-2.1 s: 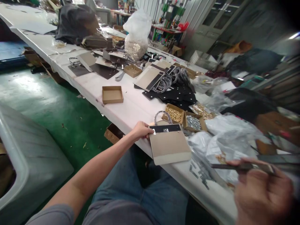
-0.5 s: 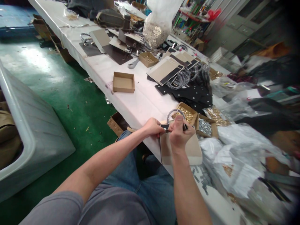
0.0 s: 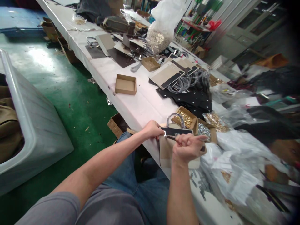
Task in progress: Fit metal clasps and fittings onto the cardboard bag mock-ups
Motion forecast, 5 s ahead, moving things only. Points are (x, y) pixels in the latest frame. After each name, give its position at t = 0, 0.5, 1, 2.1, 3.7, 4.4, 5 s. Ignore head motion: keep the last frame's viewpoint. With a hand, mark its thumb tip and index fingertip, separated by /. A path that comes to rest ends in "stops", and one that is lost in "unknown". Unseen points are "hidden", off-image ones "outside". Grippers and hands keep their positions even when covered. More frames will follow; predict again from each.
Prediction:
beige cardboard bag mock-up with black strip and handle: (172, 149) (172, 149) (170, 148) (182, 151) (174, 153) (187, 155) (177, 153)
dark flat metal hand tool: (185, 142) (180, 141) (180, 143) (180, 134) hidden (183, 132) (198, 139)
left hand: (163, 135)/(161, 136) (163, 135)/(161, 136) (164, 135)/(162, 136) (164, 134)/(163, 135) (170, 135)/(166, 136) stops
right hand: (206, 136)/(190, 147) (193, 134)/(182, 145) (201, 140)/(185, 148) (193, 123)/(179, 134) unknown

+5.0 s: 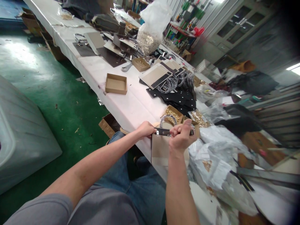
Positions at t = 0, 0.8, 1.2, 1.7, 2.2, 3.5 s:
beige cardboard bag mock-up with black strip and handle: (165, 148) (175, 151) (174, 150) (171, 147) (171, 148) (164, 146)
dark flat metal hand tool: (180, 133) (170, 133) (167, 132) (198, 144) (195, 141) (186, 134)
left hand: (157, 131)/(156, 133) (157, 132)/(155, 134) (158, 132)/(155, 134) (160, 130)/(157, 132) (164, 132)/(158, 132) (164, 129)/(156, 127)
right hand: (187, 120)/(179, 132) (177, 122)/(168, 132) (174, 121)/(165, 131) (205, 128)/(198, 138) (188, 137)/(188, 137) (180, 134)/(181, 133)

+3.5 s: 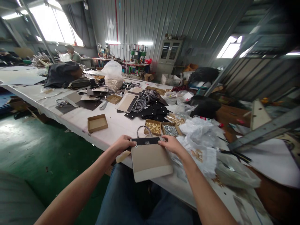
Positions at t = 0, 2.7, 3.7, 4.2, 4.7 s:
beige cardboard bag mock-up with black strip and handle: (150, 159) (153, 141) (144, 160) (141, 159) (140, 159)
dark flat metal hand tool: (164, 139) (167, 146) (167, 144) (160, 144) (193, 159)
right hand: (159, 142)/(161, 141) (154, 151)/(163, 150) (157, 146)/(159, 148) (155, 145)/(156, 149) (181, 154)/(184, 156)

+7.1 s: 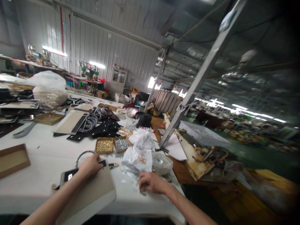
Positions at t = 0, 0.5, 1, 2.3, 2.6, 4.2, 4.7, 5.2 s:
beige cardboard bag mock-up with black strip and handle: (93, 193) (89, 193) (91, 190) (99, 175) (96, 176) (87, 200) (88, 201) (91, 197)
small metal backing plate: hidden (139, 176) (126, 172) (103, 161) (104, 161) (102, 167) stops
right hand: (142, 190)/(141, 191) (140, 178)/(137, 173) (127, 170)/(126, 170) (108, 167)/(106, 164) (110, 165)/(107, 165) (105, 173)/(101, 170) (105, 173)/(101, 170) (106, 169)/(107, 164)

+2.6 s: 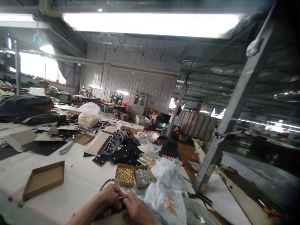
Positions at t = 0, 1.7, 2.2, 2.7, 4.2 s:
beige cardboard bag mock-up with black strip and handle: (112, 218) outside outside outside outside
small metal backing plate: (121, 198) (120, 207) (120, 207) (122, 207) (123, 206)
right hand: (128, 205)/(124, 205) (123, 217)/(119, 210) (122, 218)/(119, 211) (124, 211)/(125, 203) (123, 209)/(124, 199)

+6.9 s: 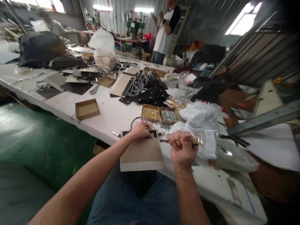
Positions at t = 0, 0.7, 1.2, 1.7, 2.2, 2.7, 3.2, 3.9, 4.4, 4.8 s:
dark flat metal hand tool: (179, 142) (163, 134) (155, 129) (169, 134) (164, 134) (156, 131) (166, 142) (166, 141) (161, 134) (160, 126)
right hand: (185, 130)/(180, 145) (163, 121)/(161, 135) (154, 117)/(153, 130) (171, 118)/(170, 134) (164, 119)/(160, 132) (153, 118)/(152, 131) (171, 131)/(165, 144) (172, 131)/(166, 143) (164, 120)/(160, 135) (158, 108)/(162, 121)

